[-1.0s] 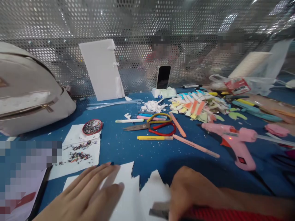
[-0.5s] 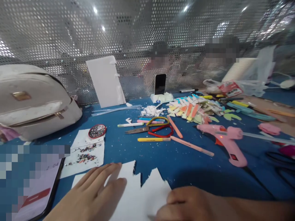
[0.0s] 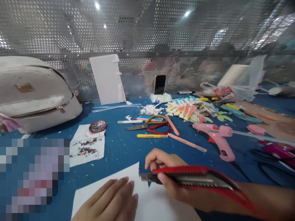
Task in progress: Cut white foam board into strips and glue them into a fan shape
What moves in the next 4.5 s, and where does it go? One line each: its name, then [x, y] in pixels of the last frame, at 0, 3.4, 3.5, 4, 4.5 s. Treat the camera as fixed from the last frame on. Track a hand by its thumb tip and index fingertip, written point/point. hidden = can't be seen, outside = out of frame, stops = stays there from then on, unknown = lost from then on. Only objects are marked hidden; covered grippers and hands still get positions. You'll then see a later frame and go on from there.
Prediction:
white foam board with jagged edge: [141, 204] [122, 203] [121, 205] [151, 171] [155, 171]
red utility knife: [194, 178] hidden outside [238, 189] [234, 189]
left hand: [125, 207]/[135, 196] [132, 168]/[130, 167] [134, 169]/[127, 168] [125, 151]/[112, 156] [121, 177]/[120, 173]

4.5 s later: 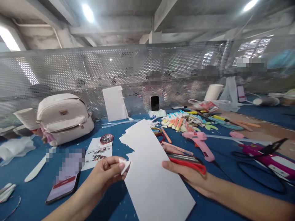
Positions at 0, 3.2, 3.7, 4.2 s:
white foam board with jagged edge: [152, 173] [156, 161] stops
red utility knife: [187, 163] [156, 186] [158, 185] [160, 184]
small white foam triangle: [125, 166] hidden hidden [139, 185]
right hand: [164, 161]/[158, 153] [155, 191]/[159, 196] unknown

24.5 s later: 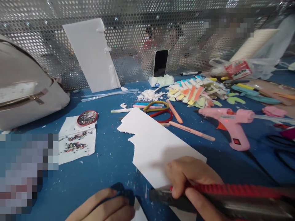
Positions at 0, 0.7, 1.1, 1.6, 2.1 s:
white foam board with jagged edge: [160, 150] [160, 150] [160, 150] [160, 150] [170, 159]
red utility knife: [221, 198] outside outside outside hidden

